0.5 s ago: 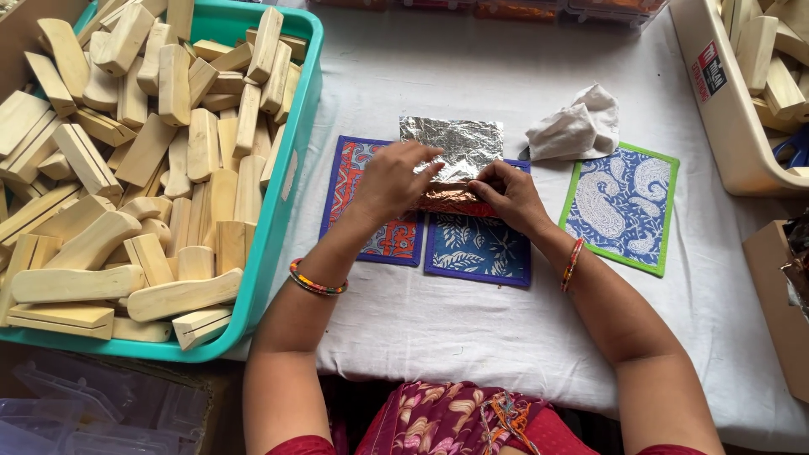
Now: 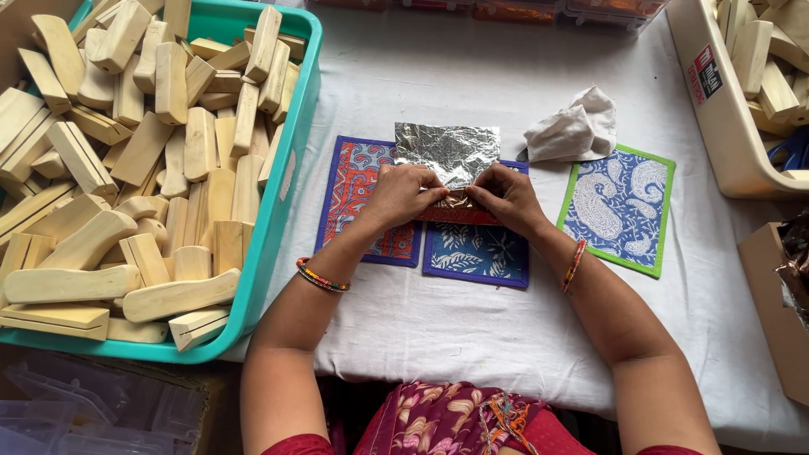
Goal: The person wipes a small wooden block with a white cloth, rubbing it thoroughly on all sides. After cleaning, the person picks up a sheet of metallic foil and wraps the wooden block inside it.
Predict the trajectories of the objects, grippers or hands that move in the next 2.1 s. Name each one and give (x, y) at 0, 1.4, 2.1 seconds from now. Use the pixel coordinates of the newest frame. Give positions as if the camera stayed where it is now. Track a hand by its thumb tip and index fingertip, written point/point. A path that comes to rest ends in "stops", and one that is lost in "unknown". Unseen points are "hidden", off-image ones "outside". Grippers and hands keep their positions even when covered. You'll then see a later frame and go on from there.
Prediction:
small wooden block: hidden (461, 222) (445, 226)
left hand: (448, 193)/(438, 196) (442, 237)/(445, 226) (437, 253)/(440, 220)
right hand: (470, 191)/(474, 188) (480, 186)/(467, 186) (457, 241)/(452, 222)

